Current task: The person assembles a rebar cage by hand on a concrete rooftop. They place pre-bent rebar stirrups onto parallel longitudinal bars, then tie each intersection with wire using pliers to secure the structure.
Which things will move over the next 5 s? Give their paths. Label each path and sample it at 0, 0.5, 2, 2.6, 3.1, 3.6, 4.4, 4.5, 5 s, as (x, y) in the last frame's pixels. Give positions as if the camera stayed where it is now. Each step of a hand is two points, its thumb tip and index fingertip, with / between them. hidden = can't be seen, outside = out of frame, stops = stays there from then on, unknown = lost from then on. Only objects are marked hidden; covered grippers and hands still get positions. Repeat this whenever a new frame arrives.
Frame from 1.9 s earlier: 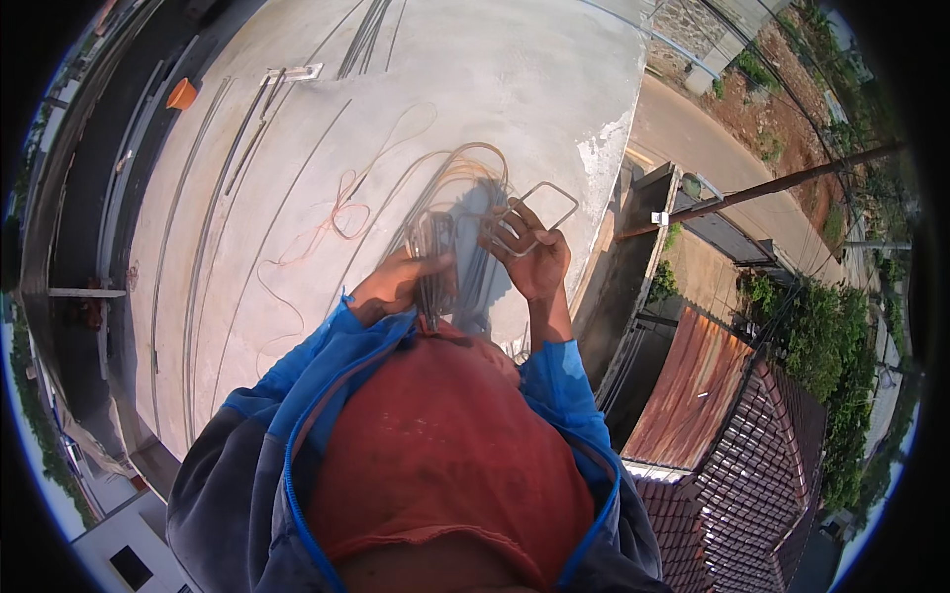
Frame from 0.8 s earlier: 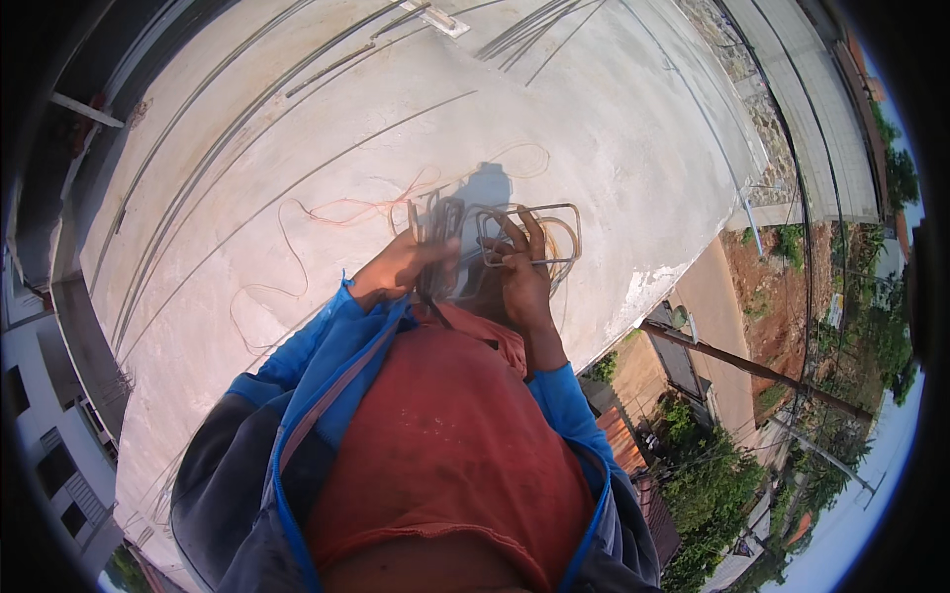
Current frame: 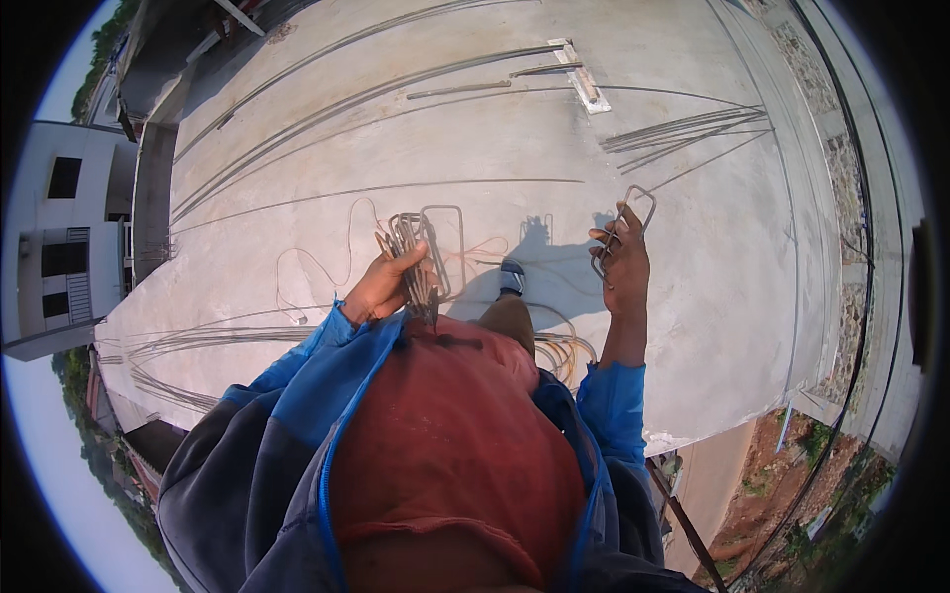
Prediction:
bundle of rebar stirrups: (419, 259) (460, 214) (370, 7) outside outside outside outside outside outside
left hand: (420, 243)/(425, 256) (456, 186)/(468, 198) outside/(382, 4) outside outside outside outside outside outside
right hand: (619, 224)/(617, 208) (470, 201)/(485, 171) (393, 1)/outside outside outside outside outside outside outside

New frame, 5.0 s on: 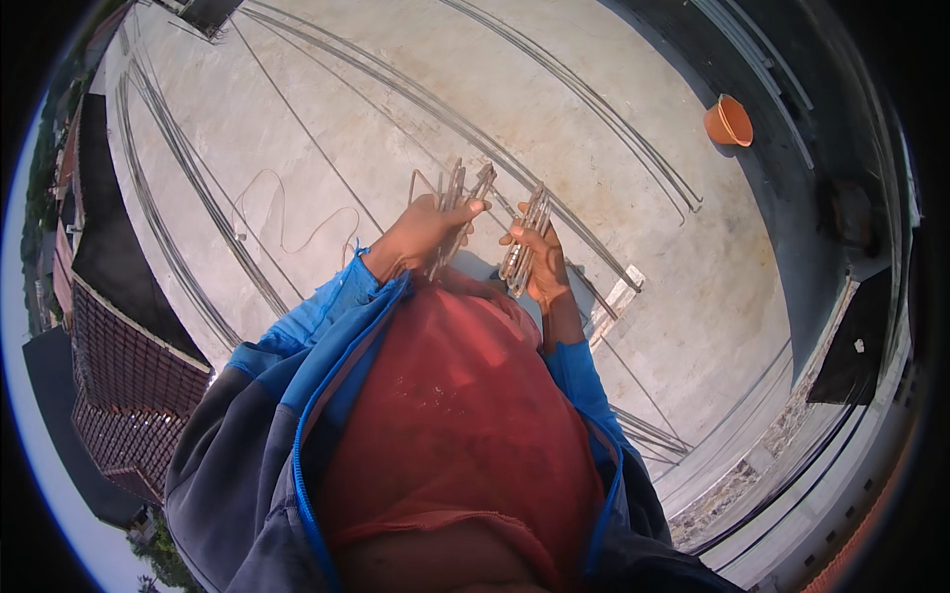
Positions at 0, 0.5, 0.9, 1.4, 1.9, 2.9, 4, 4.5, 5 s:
bundle of rebar stirrups: (520, 237) (518, 233) (489, 221) (503, 230) (492, 252) (447, 223) (601, 198) (596, 228) (621, 236)
left hand: (479, 205)/(472, 224) (461, 197)/(473, 211) (475, 255)/(473, 267) (465, 236)/(474, 244) (434, 221)/(450, 233) (441, 200)/(449, 201) (529, 129)/(533, 129) (532, 69)/(537, 68) (626, 223)/(626, 222)
right hand: (515, 229)/(519, 211) (524, 225)/(514, 205) (499, 210)/(480, 197) (521, 220)/(504, 204) (489, 254)/(481, 233) (442, 226)/(445, 208) (576, 215)/(593, 171) (571, 249)/(619, 205) (612, 245)/(622, 213)

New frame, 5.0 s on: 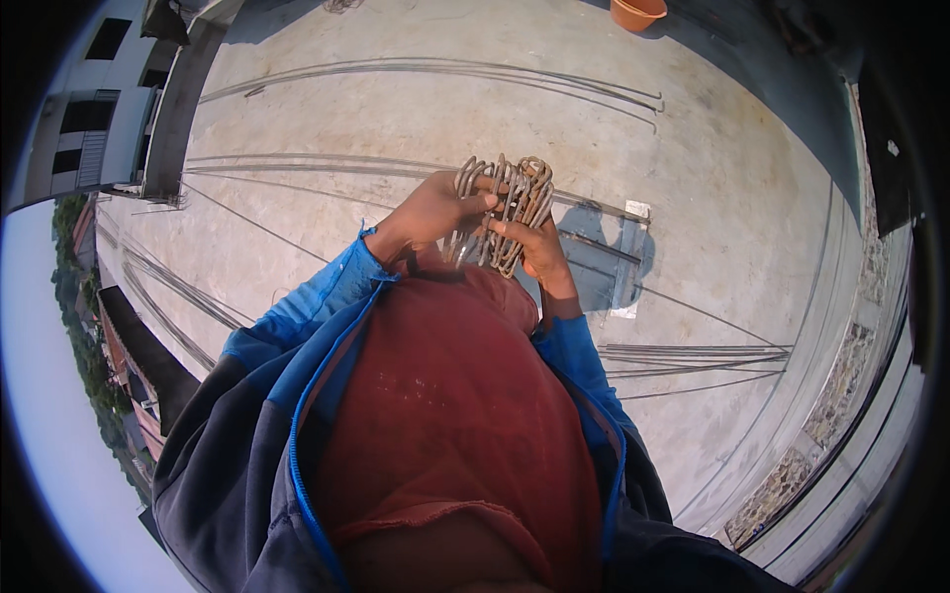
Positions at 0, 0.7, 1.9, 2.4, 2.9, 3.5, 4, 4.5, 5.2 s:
bundle of rebar stirrups: (505, 212) (509, 204) (562, 56) (615, 92) (615, 104) (619, 103) (628, 99) (635, 122) (637, 127)
bundle of long hooked rebars: (438, 67) (438, 67) (438, 67) (438, 67) (438, 67) (438, 67) (438, 67) (438, 67) (557, 92)
left hand: (494, 199)/(502, 195) (484, 162)/(496, 170) (568, 64)/(569, 67) (618, 99)/(612, 103) (615, 106)/(611, 115) (621, 96)/(621, 109) (635, 97)/(628, 103) (620, 98)/(621, 81) (610, 110)/(610, 102)
right hand: (498, 227)/(501, 186) (507, 224)/(501, 190) (573, 60)/(572, 61) (625, 91)/(619, 95) (622, 103)/(618, 103) (619, 106)/(616, 106) (623, 105)/(618, 105) (635, 120)/(633, 123) (639, 126)/(637, 127)

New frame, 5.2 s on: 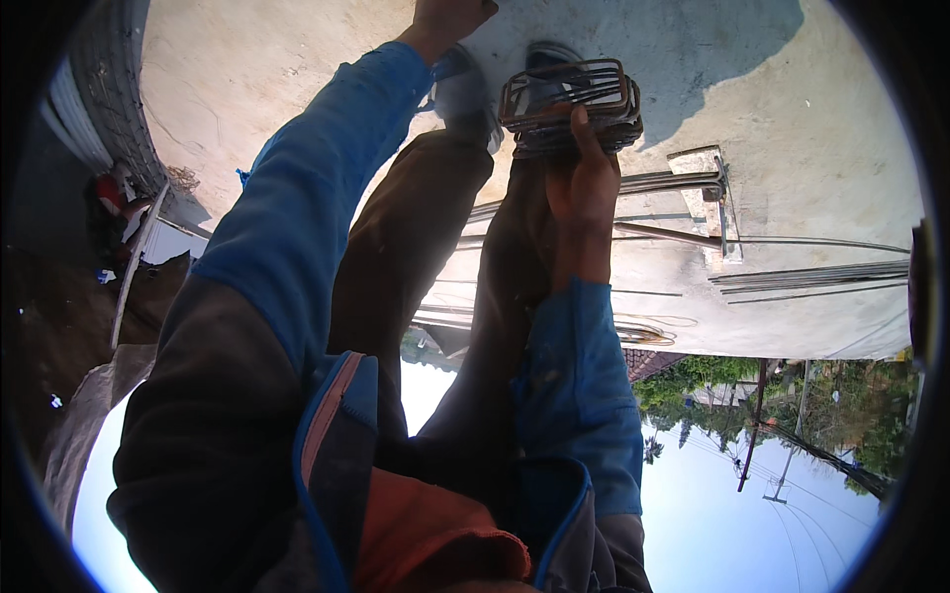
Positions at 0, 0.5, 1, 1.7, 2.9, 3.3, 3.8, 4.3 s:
bundle of rebar stirrups: (573, 108) (629, 99) (713, 19) (676, 14) (626, 8) outside (638, 19) (606, 15)
bundle of long hooked rebars: (445, 30) outside (417, 78) (425, 75) (419, 89) stops
left hand: (487, 2)/outside (495, 21)/(480, 1) (524, 39)/(500, 31) (522, 32)/(512, 26) (530, 59)/(519, 34) (527, 52)/(523, 32) stops
right hand: (576, 113)/(575, 95) (644, 92)/(636, 79) (708, 17)/(698, 10) outside (648, 6)/outside (666, 46)/(668, 6) (650, 48)/(729, 38) (614, 79)/(650, 75)

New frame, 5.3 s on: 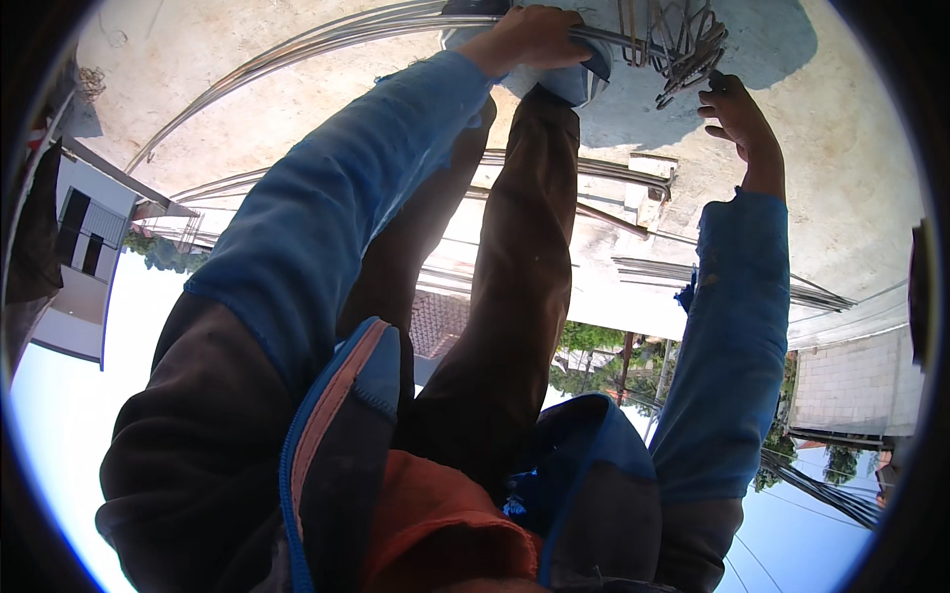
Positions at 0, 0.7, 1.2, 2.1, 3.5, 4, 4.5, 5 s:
bundle of rebar stirrups: (675, 44) (675, 72) (654, 56) (556, 33) (497, 20) stops
bundle of long hooked rebars: (383, 24) (420, 13) (436, 8) (365, 21) (368, 11) (343, 18) (326, 28) (322, 32)
single rectangular rebar stirrup: hidden hidden hidden hidden (637, 24) outside stops
left hand: (584, 51)/(577, 24) (716, 66)/(699, 43) (681, 19)/(667, 5) outside outside outside outside/(501, 1) outside/(511, 8)
right hand: (705, 96)/(707, 83) (692, 68)/(703, 53) (678, 60)/(673, 50) (648, 34)/(665, 36) (632, 51)/(637, 49) (502, 22)/(516, 23) (506, 23)/(534, 7) (514, 21)/(535, 8)

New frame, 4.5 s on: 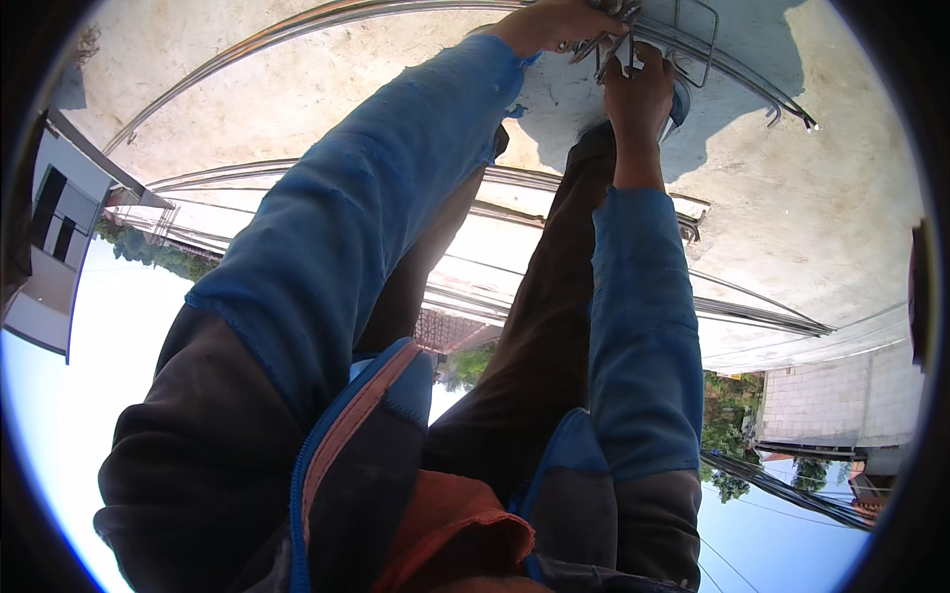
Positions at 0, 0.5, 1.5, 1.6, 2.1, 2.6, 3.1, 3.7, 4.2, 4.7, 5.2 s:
bundle of rebar stirrups: (606, 36) (605, 41) (595, 48) (599, 48) (597, 46) (438, 34) (420, 35) (433, 17) (439, 18) (423, 3) outside
bundle of long hooked rebars: (401, 6) (397, 8) outside outside (449, 2) (460, 2) (443, 8) (468, 2) (468, 1) (334, 22) (322, 17)
single rectangular rebar stirrup: (693, 42) (693, 42) (693, 42) (693, 42) (718, 37) (712, 39) (717, 38) (719, 51) stops
single rectangular rebar stirrup: (629, 44) (632, 52) (659, 55) (638, 46) outside stops
single rectangular rebar stirrup: hidden hidden hidden hidden hidden hidden hidden hidden (468, 12) (445, 37) (475, 14)
left hand: (626, 23)/(609, 28) (636, 30)/(614, 38) (619, 17)/(600, 29) (619, 14)/(597, 33) (611, 9)/(593, 16) (448, 8)/(434, 18) (431, 12)/(419, 13) (435, 18)/(426, 3) (440, 5)/outside (426, 16)/(432, 11) (364, 26)/outside
right hand: (607, 52)/(635, 42) (618, 53)/(641, 45) (659, 89)/(670, 80) (646, 75)/(654, 65) (711, 59)/(730, 45) (707, 68)/(722, 75) (679, 42)/(703, 43) (462, 31)/(477, 23) (475, 14)/(483, 12) (441, 39)/(448, 38) (482, 35)/(495, 25)

